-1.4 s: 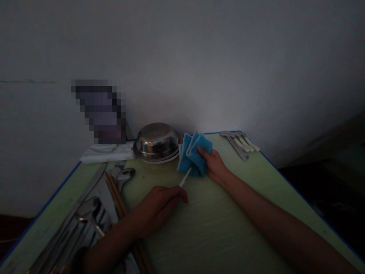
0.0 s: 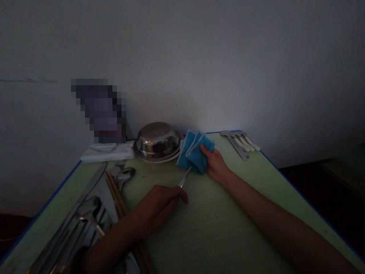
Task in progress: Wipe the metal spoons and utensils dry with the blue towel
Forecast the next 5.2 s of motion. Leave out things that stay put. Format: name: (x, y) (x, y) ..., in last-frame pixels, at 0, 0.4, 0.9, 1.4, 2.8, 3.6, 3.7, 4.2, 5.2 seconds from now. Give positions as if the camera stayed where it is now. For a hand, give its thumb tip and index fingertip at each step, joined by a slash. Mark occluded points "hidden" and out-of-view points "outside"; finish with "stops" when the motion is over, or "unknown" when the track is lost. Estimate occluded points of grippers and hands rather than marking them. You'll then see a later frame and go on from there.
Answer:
blue towel: (194, 151) (196, 150) (194, 152) (200, 148) (204, 147) (191, 153) stops
left hand: (178, 199)/(186, 203) (175, 197)/(184, 200) (177, 187)/(183, 187) (179, 183)/(179, 183) (177, 184)/(173, 199) (176, 182)/(173, 195) (177, 183)/(174, 195) (180, 189)/(177, 199) (181, 190)/(177, 199)
right hand: (200, 145)/(198, 144) (205, 141)/(200, 142) (197, 151)/(197, 145) (207, 141)/(202, 140) (214, 139)/(207, 139) (197, 147)/(193, 146) stops

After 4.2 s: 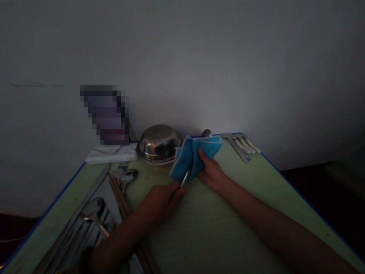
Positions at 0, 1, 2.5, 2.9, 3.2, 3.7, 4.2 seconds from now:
blue towel: (194, 155) (194, 156) (196, 155) (193, 157) (193, 158) (194, 162) (189, 187)
metal spoon: (189, 170) (190, 170) (192, 173) (189, 171) (189, 170) (195, 164) (179, 152)
left hand: (183, 191)/(180, 201) (184, 192)/(181, 201) (182, 196)/(175, 206) (183, 191)/(180, 199) (183, 191)/(180, 200) (182, 194)/(176, 207) (141, 102)/(147, 92)
right hand: (199, 149)/(195, 149) (199, 149)/(194, 149) (205, 146)/(198, 146) (198, 150)/(193, 149) (198, 150)/(193, 149) (196, 154)/(191, 157) (188, 179)/(179, 174)

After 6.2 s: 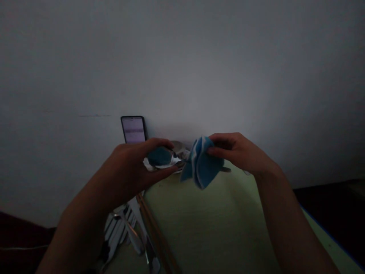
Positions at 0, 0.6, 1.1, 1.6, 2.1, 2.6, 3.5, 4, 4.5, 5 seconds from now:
blue towel: (203, 162) (210, 189) (225, 184) (233, 189) (231, 186) (232, 188) (228, 192) (225, 191) (223, 191) (226, 188)
metal spoon: (181, 161) (185, 156) (177, 157) (185, 162) (176, 157) (187, 162) (195, 165) (196, 166) (195, 167) (193, 164)
left hand: (177, 168)/(173, 149) (183, 165)/(180, 144) (166, 164)/(160, 147) (177, 169)/(177, 158) (165, 162)/(160, 154) (181, 168)/(178, 157) (193, 171)/(192, 157) (195, 174)/(194, 153) (195, 176)/(195, 160) (188, 168)/(182, 168)
right hand: (209, 154)/(200, 150) (199, 163)/(201, 171) (212, 165)/(213, 172) (213, 165)/(214, 172) (212, 162)/(215, 171) (212, 165)/(216, 173) (208, 170)/(209, 175) (205, 169)/(209, 175) (204, 170)/(206, 175) (211, 169)/(212, 174)

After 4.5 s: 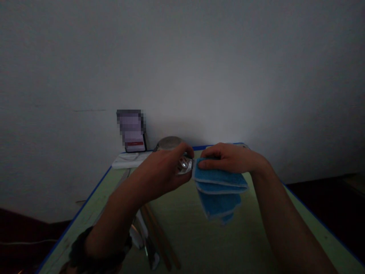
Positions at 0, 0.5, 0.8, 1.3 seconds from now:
blue towel: (218, 188) (222, 185) (224, 187) (229, 189)
metal spoon: (191, 164) (189, 161) (184, 161) (190, 163)
left hand: (192, 174)/(192, 157) (184, 165)/(179, 165) (178, 153)/(169, 167) (188, 172)/(186, 161)
right hand: (200, 167)/(202, 172) (207, 166)/(208, 171) stops

